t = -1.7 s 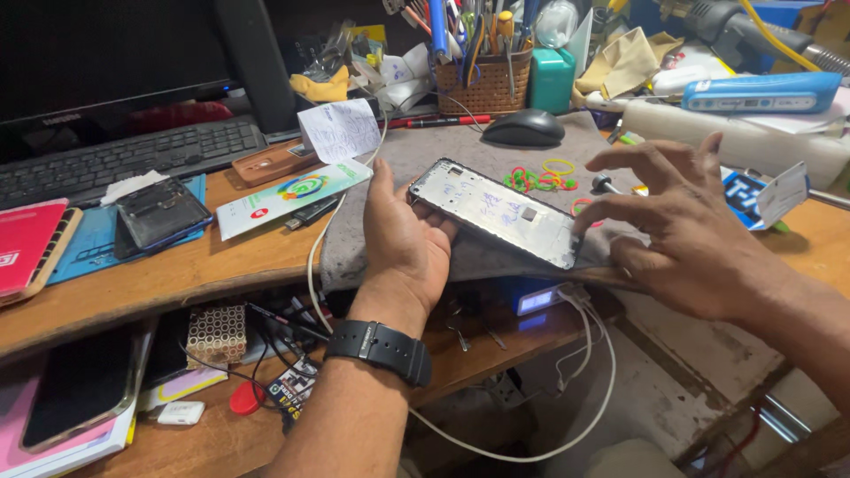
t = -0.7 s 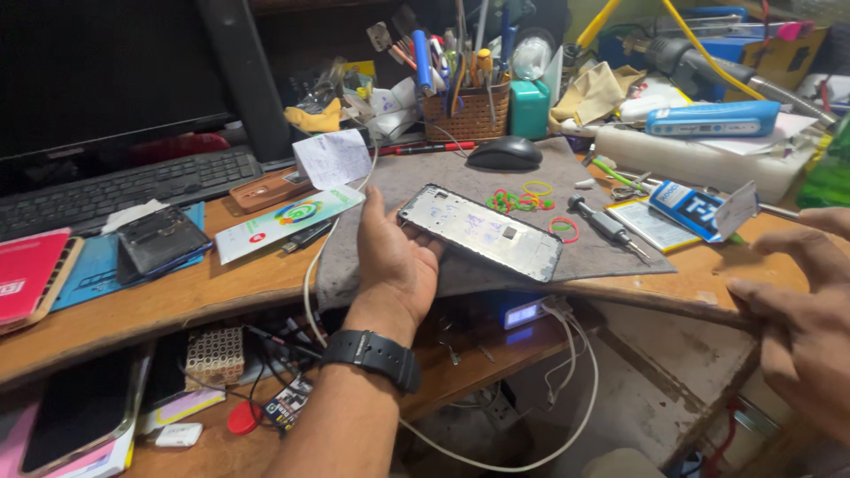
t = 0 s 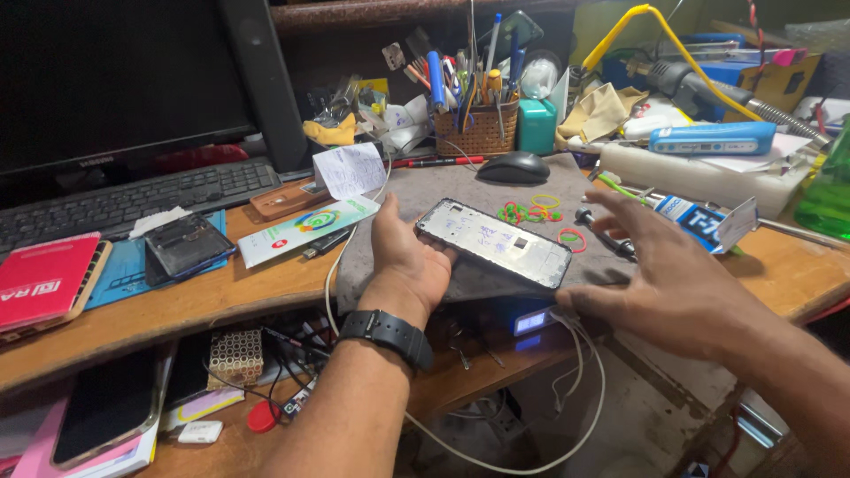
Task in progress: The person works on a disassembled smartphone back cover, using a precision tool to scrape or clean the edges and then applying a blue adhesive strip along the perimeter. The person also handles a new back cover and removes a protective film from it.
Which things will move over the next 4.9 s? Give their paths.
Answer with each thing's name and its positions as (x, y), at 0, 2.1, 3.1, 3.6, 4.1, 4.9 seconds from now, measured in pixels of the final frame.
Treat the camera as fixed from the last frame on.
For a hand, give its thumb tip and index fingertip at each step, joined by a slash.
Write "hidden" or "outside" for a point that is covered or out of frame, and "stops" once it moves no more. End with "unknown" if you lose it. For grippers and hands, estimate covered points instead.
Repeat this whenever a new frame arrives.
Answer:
red RAJ packaging sleeve: (42, 281) (106, 186) (337, 175) (159, 244) stops
replacement phone screen with flex cable: hidden hidden (508, 229) (611, 263) (571, 260) (555, 282)
left hand: (390, 195)/(438, 203) (84, 127)/(79, 148) (318, 156)/(324, 148) (210, 132)/(208, 139) (562, 193)/(574, 188) (559, 230)/(550, 213)
right hand: (565, 297)/(598, 189) (701, 370)/(706, 336) (614, 231)/(646, 187) (721, 193)/(744, 161) (621, 134)/(622, 121) (579, 191)/(582, 184)

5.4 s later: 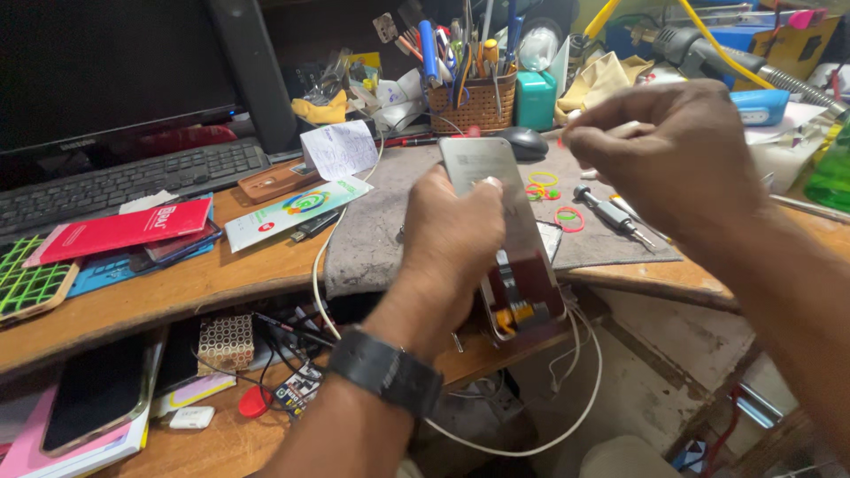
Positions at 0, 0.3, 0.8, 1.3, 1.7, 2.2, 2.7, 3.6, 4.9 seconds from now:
replacement phone screen with flex cable: (507, 242) (455, 200) (470, 182) (491, 191) (491, 265) (516, 293) (545, 306) (530, 306) (589, 364)
left hand: (491, 186)/(504, 176) (433, 139)/(441, 140) (419, 131)/(442, 126) (384, 143)/(458, 182) (466, 221)/(485, 228) (496, 243)/(507, 249) (499, 261)/(505, 256) (494, 246)/(523, 257) (528, 270)/(543, 276)
right hand: (569, 143)/(571, 144) (545, 303)/(543, 277) (529, 207)/(522, 172) (598, 166)/(591, 141) (583, 243)/(578, 235) (569, 215)/(558, 171) (578, 211)/(559, 162) (567, 187)/(582, 168) (546, 222)/(559, 206)

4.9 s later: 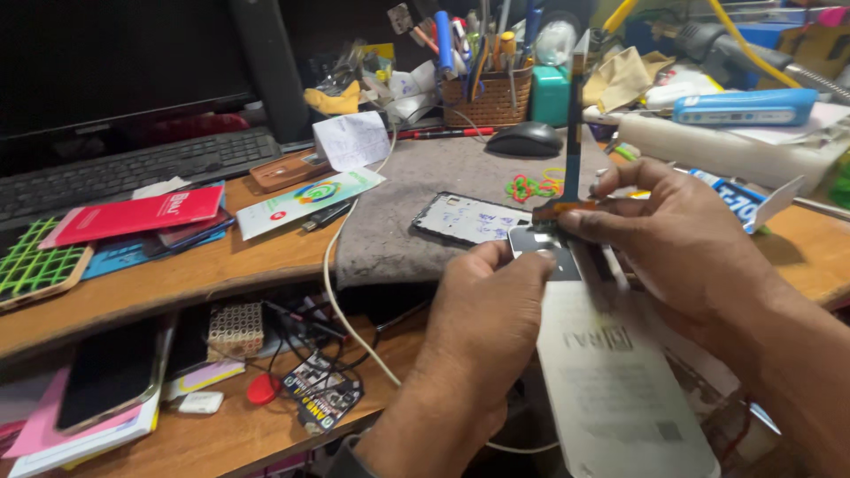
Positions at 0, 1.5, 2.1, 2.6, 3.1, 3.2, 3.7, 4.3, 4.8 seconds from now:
replacement phone screen with flex cable: (604, 358) (586, 401) (585, 404) (588, 405) (591, 408) (591, 408) (591, 407) (597, 407) (598, 406)
left hand: (544, 263)/(559, 269) (566, 280)/(553, 259) (567, 282)/(554, 258) (569, 283)/(556, 264) (572, 283)/(557, 260) (574, 282)/(556, 260) (577, 285)/(563, 258) (578, 278)/(534, 201) (586, 276)/(551, 212)
right hand: (563, 214)/(577, 198) (555, 260)/(560, 243) (565, 256)/(574, 245) (561, 255)/(570, 254) (557, 259)/(578, 257) (564, 261)/(579, 258) (563, 259)/(574, 253) (566, 257)/(574, 251) (570, 259)/(574, 248)

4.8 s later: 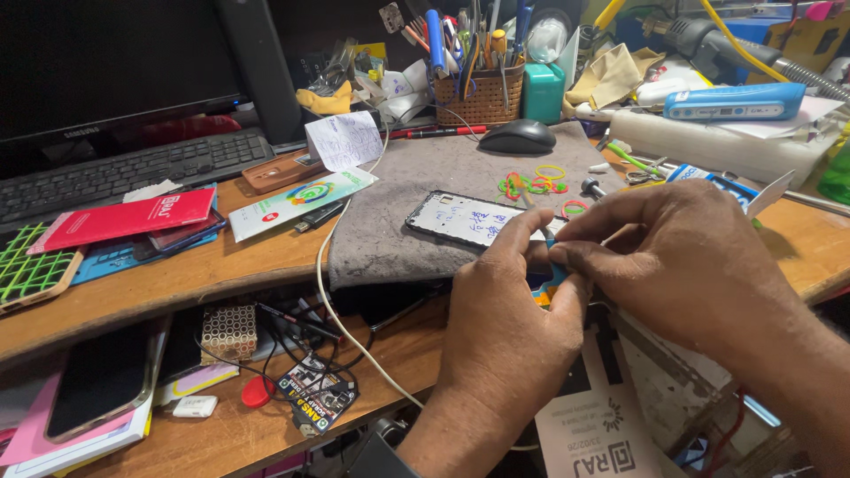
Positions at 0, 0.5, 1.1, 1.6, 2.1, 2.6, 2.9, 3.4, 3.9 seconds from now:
replacement phone screen with flex cable: (595, 405) (590, 403) (590, 403) (586, 395) (588, 392) (590, 394) (588, 393) (580, 390) (584, 396)
left hand: (582, 275)/(547, 210) (574, 278)/(549, 214) (582, 268)/(555, 204) (583, 261)/(547, 206) (581, 248)/(559, 217) (588, 246)/(577, 219) (592, 247)/(571, 218) (638, 267)/(574, 220) (622, 274)/(577, 212)
right hand: (566, 258)/(570, 247) (571, 258)/(582, 249) (578, 252)/(578, 237) (575, 242)/(580, 238) (566, 237)/(566, 219) (577, 231)/(582, 230) (582, 220)/(580, 216) (600, 223)/(597, 224) (589, 231)/(580, 211)

